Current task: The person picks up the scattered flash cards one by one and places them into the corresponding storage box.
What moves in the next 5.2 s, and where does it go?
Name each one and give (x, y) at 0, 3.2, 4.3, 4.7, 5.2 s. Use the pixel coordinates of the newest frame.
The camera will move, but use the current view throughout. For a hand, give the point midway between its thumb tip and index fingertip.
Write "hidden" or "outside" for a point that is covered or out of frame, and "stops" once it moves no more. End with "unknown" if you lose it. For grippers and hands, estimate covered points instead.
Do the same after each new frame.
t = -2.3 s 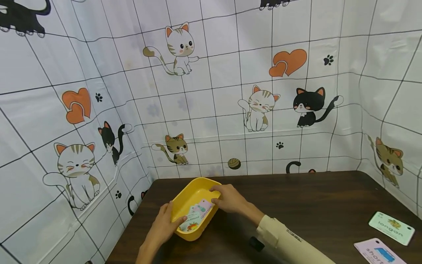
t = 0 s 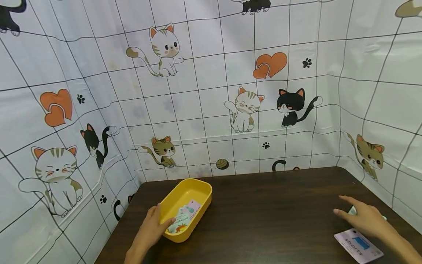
mint green longan flash card: (356, 210) (344, 199) (308, 190) (300, 189) (289, 188)
right hand: (339, 202) (353, 192) (317, 183) (308, 183) (298, 182)

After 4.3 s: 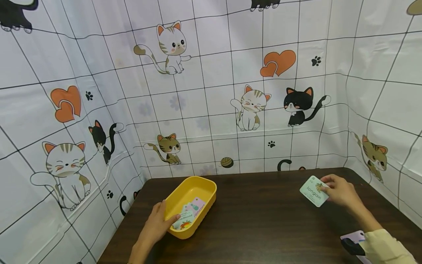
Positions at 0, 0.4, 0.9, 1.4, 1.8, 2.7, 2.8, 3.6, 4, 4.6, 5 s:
mint green longan flash card: (315, 191) (307, 190) (297, 188) (284, 186) (273, 185) (255, 186) (252, 185) (225, 185) (217, 188) (205, 192) (198, 195)
right hand: (324, 184) (314, 183) (304, 182) (291, 181) (280, 180) (260, 179) (258, 179) (231, 178) (221, 180) (209, 184) (202, 187)

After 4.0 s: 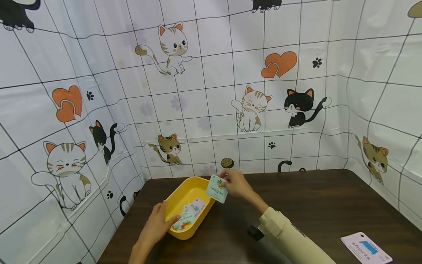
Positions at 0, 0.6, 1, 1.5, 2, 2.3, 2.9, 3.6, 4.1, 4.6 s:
mint green longan flash card: (218, 188) (205, 192) (198, 196) (192, 200) (189, 204) (188, 208) (190, 209) (195, 209) stops
right hand: (222, 181) (209, 184) (203, 187) (197, 192) (193, 197) (192, 199) (192, 200) (204, 197) (224, 195) (236, 196)

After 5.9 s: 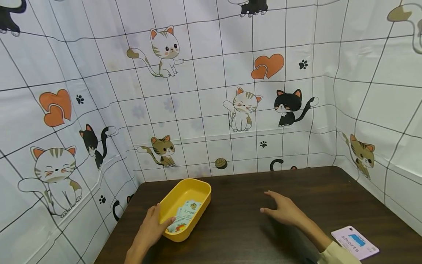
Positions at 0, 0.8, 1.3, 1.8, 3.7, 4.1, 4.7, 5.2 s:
pink shorts flash card: (355, 243) (355, 243) (355, 243) (355, 243) hidden (347, 236) (336, 228) (319, 219)
right hand: (264, 201) (286, 204) (302, 208) (317, 215) unknown

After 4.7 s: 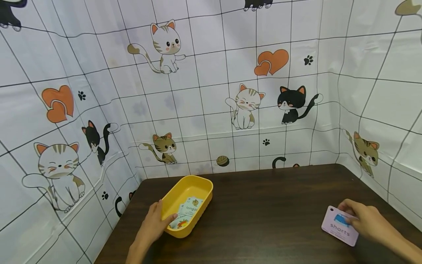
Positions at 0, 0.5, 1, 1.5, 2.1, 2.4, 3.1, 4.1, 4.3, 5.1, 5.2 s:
pink shorts flash card: (341, 226) (324, 217) (307, 211) (293, 208) (278, 203) (270, 202) (251, 197) (227, 192) (222, 192) (206, 191) (205, 191)
right hand: (342, 214) (328, 206) (311, 200) (296, 198) (280, 194) (271, 193) (253, 189) (230, 185) (226, 185) (211, 183) (209, 183)

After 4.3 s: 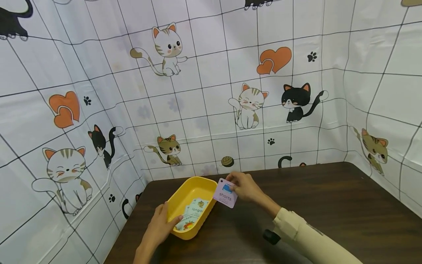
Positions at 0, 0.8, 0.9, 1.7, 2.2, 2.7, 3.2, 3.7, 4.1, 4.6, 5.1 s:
pink shorts flash card: (226, 193) (211, 192) (209, 192) (199, 194) (195, 197) (194, 201) (194, 204) (194, 206) (193, 207) (193, 209) (193, 212)
right hand: (231, 185) (216, 184) (214, 184) (204, 186) (199, 189) (198, 193) (197, 196) (196, 198) stops

